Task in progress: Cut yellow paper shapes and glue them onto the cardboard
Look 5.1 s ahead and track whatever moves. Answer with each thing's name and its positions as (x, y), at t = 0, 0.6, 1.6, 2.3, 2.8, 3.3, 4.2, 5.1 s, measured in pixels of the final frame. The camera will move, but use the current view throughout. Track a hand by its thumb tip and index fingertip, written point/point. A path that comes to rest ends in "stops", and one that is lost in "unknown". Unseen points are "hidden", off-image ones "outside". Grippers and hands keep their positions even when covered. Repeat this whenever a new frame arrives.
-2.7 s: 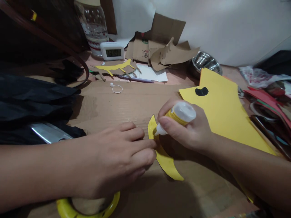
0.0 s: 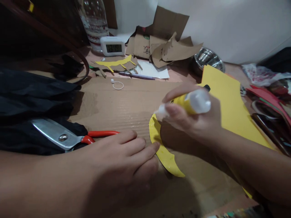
small glue bottle with yellow label: (186, 104) (200, 75) (182, 108) (176, 119) (198, 96) (183, 125) (176, 119) (181, 124)
curved yellow paper cutout: (162, 151) (162, 151) (162, 151) (155, 154) (154, 153) (154, 153) (157, 152) (157, 152)
left hand: (150, 180)/(150, 167) (139, 126)/(144, 128) (141, 122)/(150, 110) (138, 155)/(143, 155) (135, 147)/(141, 149) (138, 149)/(150, 148) stops
right hand: (159, 104)/(167, 106) (194, 76)/(203, 72) (185, 98)/(175, 91) (168, 129)/(164, 120) (209, 94)/(196, 89) (178, 110)/(176, 119) (164, 105)/(169, 116) (159, 120)/(168, 123)

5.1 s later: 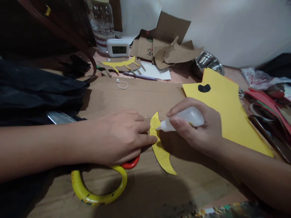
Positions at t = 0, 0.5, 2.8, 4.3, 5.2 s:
small glue bottle with yellow label: (183, 120) (182, 123) (165, 118) (168, 113) (198, 133)
left hand: (143, 145)/(153, 143) (144, 146)/(152, 143) (155, 111)/(153, 110) unknown
right hand: (163, 115)/(170, 120) (163, 119)/(171, 123) (160, 126)/(165, 111) (165, 120)/(169, 107) (183, 154)/(181, 127)

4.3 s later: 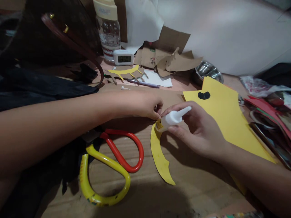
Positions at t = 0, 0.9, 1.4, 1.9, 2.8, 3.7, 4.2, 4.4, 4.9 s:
small glue bottle with yellow label: (170, 120) (198, 140) (168, 140) (194, 159) (184, 173) (172, 155) (197, 140) (210, 133) (192, 132)
right hand: (168, 126)/(171, 114) (185, 159)/(183, 134) (170, 148)/(164, 137) (193, 179)/(181, 151) (185, 189)/(171, 172) (172, 162)/(162, 156) unknown

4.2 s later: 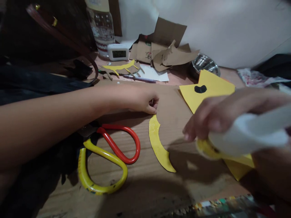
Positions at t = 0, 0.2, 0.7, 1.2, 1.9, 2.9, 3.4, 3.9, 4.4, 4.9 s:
small glue bottle with yellow label: (189, 130) (200, 122) (185, 124) (185, 118) (178, 127) (178, 129) (180, 133) (187, 143) (187, 145) (190, 149)

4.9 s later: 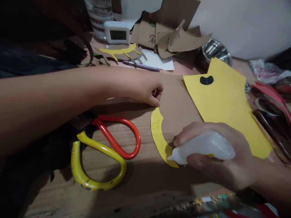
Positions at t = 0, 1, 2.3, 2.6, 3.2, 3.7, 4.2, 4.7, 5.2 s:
small glue bottle with yellow label: (202, 148) (198, 133) (202, 140) (211, 134) (201, 146) (196, 116) (179, 129) (179, 150) (214, 141)
right hand: (182, 162)/(182, 151) (177, 139)/(178, 132) (178, 148)/(182, 142) (185, 143)/(185, 135) (179, 159)/(181, 146) (191, 130)/(200, 110) (167, 141)/(171, 123) (169, 162)/(165, 147) (190, 161)/(193, 135)

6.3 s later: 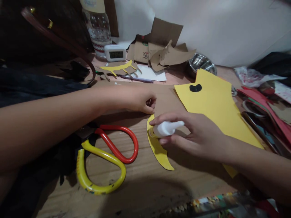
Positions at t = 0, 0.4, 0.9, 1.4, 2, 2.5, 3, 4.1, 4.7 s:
small glue bottle with yellow label: (164, 129) (172, 157) (162, 128) (199, 126) (177, 118) (177, 120) (172, 127) (172, 122) (172, 123)
right hand: (160, 137)/(156, 125) (168, 170)/(162, 158) (160, 136)/(153, 127) (194, 145)/(176, 119) (176, 125)/(172, 112) (175, 122)/(168, 116) (166, 128)/(163, 125) (167, 119)/(165, 122) (167, 120)/(166, 123)

